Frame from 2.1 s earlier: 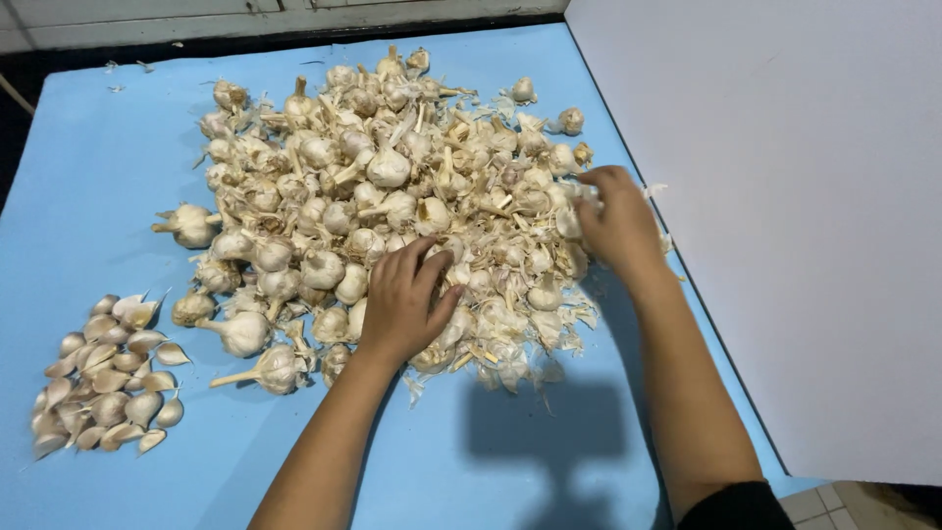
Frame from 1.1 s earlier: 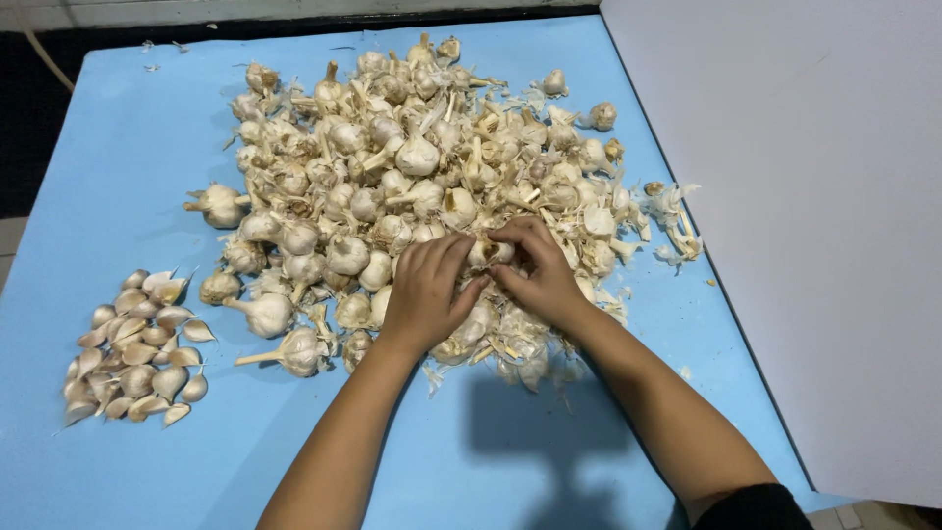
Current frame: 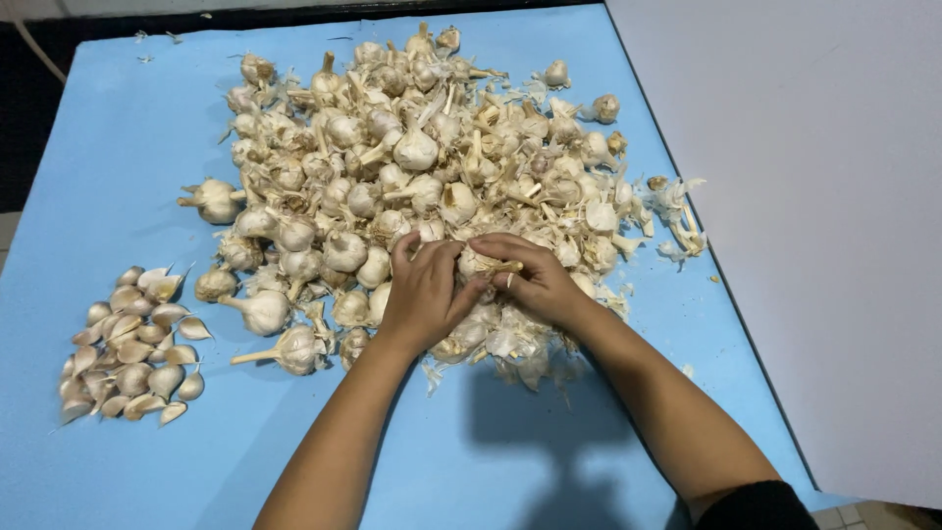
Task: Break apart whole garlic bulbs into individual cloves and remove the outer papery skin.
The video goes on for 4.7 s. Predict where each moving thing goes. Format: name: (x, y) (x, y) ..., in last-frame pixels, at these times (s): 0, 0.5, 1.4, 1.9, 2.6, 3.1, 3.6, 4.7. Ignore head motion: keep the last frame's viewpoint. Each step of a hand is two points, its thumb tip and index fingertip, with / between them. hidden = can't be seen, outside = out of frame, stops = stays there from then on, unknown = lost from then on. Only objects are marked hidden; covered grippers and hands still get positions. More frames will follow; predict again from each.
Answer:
whole garlic bulb: (478, 266) (471, 275) (471, 276) (479, 275) (470, 284) (463, 273) stops
left hand: (487, 283)/(463, 251) (497, 310)/(456, 264) (494, 300)/(463, 264) (498, 307)/(471, 261) (491, 301)/(467, 272) (485, 296)/(458, 267) (491, 292)/(456, 264) (469, 289)/(463, 261)
right hand: (489, 280)/(472, 245) (490, 283)/(469, 243) (491, 257)/(486, 281) (507, 246)/(500, 265) (501, 251)/(499, 269) (508, 238)/(510, 243) (488, 270)/(477, 239) (487, 267)/(479, 236)

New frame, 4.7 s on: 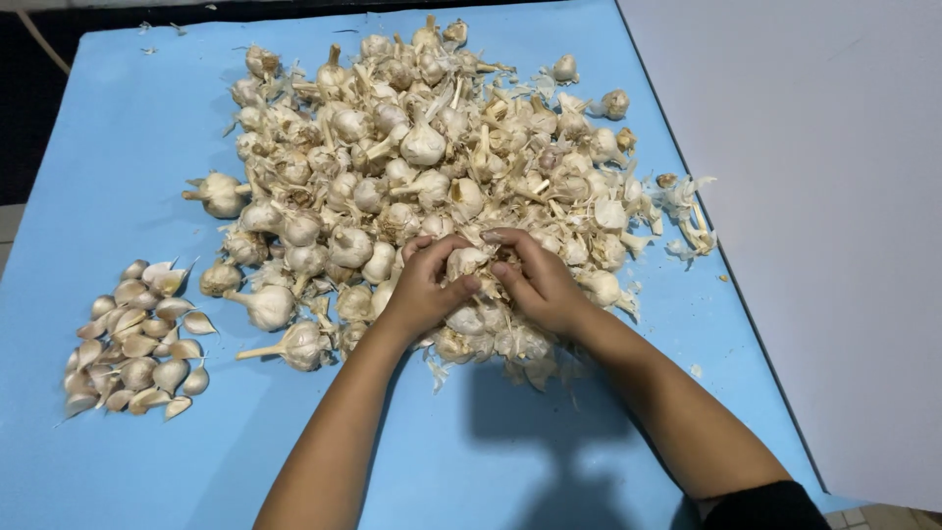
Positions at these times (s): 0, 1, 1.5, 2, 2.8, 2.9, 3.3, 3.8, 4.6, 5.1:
whole garlic bulb: (469, 265) (475, 276) (478, 273) (476, 259) (483, 251) (488, 260) (485, 259) (480, 264) (484, 273) (483, 271)
left hand: (476, 285)/(469, 258) (483, 282)/(479, 267) (447, 251)/(471, 254) (486, 282)/(476, 235) (449, 240)/(446, 224) (464, 252)/(455, 239) (503, 281)/(473, 254) (487, 276)/(465, 261) (485, 283)/(472, 277) (492, 282)/(473, 260)
right hand: (495, 264)/(486, 233) (488, 285)/(486, 279) (492, 272)/(479, 264) (500, 266)/(495, 252) (513, 251)/(506, 236) (512, 248)/(507, 234) (503, 257)/(499, 238) (501, 267)/(489, 257) (491, 258)/(495, 279) (506, 251)/(509, 284)

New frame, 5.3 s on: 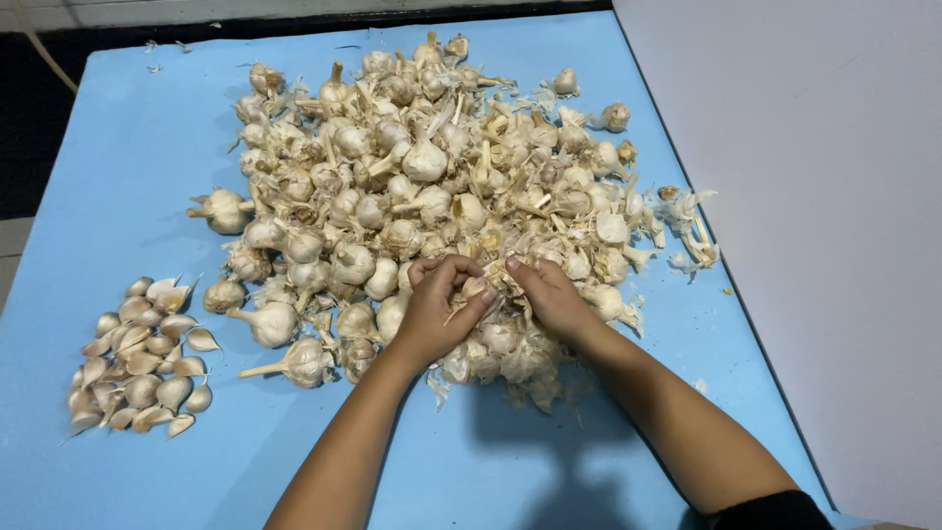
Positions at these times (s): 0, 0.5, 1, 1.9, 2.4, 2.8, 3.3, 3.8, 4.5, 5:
clump of papery garlic skin: hidden hidden hidden hidden hidden (533, 261) (683, 216) (707, 244) stops
left hand: (493, 299)/(478, 277) (477, 290)/(479, 263) (496, 305)/(487, 266) (485, 292)/(465, 250) (462, 263)/(473, 260) (473, 265)/(486, 265) (471, 279)/(481, 265) (479, 282)/(487, 266) (479, 278)/(483, 274) (503, 308)/(487, 275)
right hand: (520, 268)/(512, 294) (513, 258)/(522, 286) (523, 247)/(537, 268) (514, 291)/(496, 283) (495, 296)/(485, 297) (532, 263)/(528, 261) (695, 217)/(715, 205) (502, 284)/(499, 258) (514, 259)/(506, 258) (500, 278)/(499, 269)

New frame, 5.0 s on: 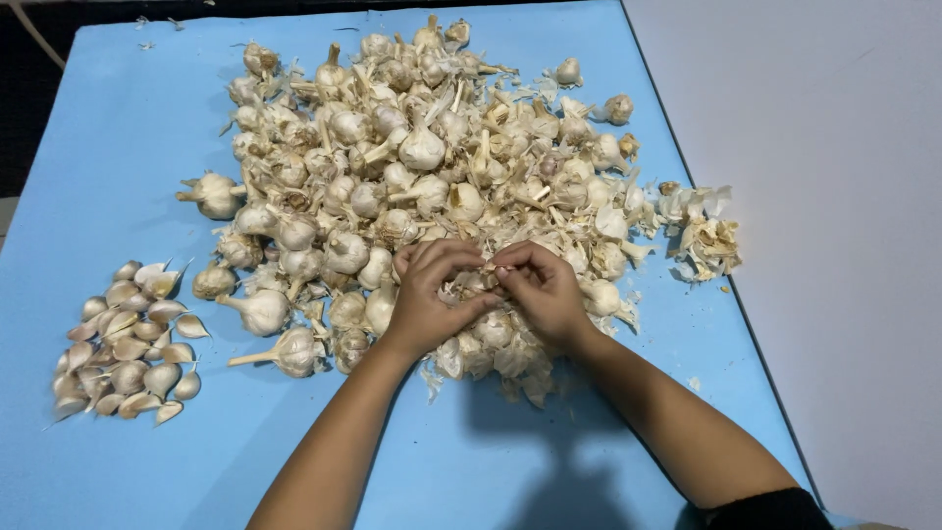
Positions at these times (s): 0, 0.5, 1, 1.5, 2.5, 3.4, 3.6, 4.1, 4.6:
small garlic clove: (490, 272) (481, 266) (487, 264) (497, 255) (478, 273) (471, 263) (477, 269) stops
left hand: (499, 302)/(483, 268) (471, 268)/(476, 260) (480, 277)/(477, 258) (478, 271)/(468, 248) (483, 286)/(479, 265) (478, 277)/(472, 246) (480, 282)/(479, 260) stops
right hand: (496, 271)/(496, 262) (519, 255)/(516, 244) (492, 282)/(485, 252) (509, 262)/(497, 230) (487, 285)/(481, 269) (506, 269)/(504, 249) (484, 288)/(491, 270) (502, 267)/(499, 266) (502, 265)/(500, 244)

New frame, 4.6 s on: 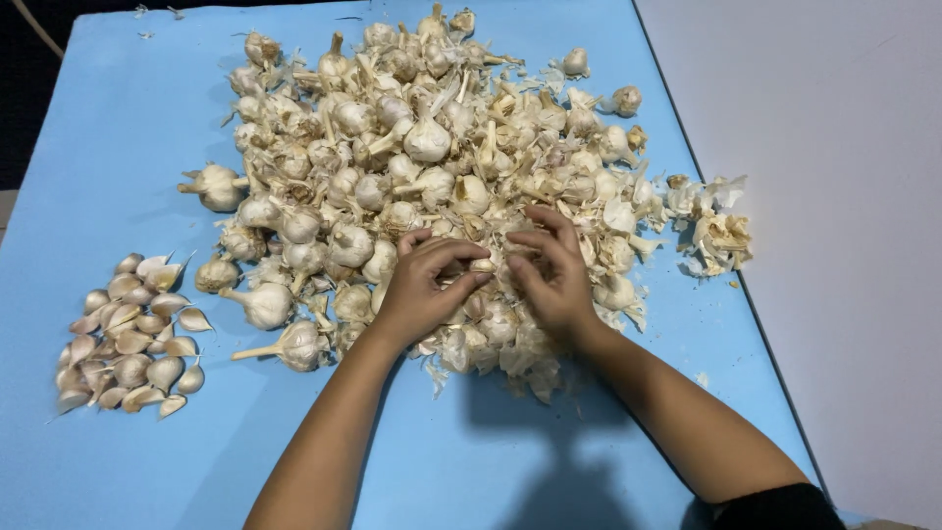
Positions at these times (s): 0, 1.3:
right hand: (509, 259)/(507, 238) (502, 269)/(501, 273)

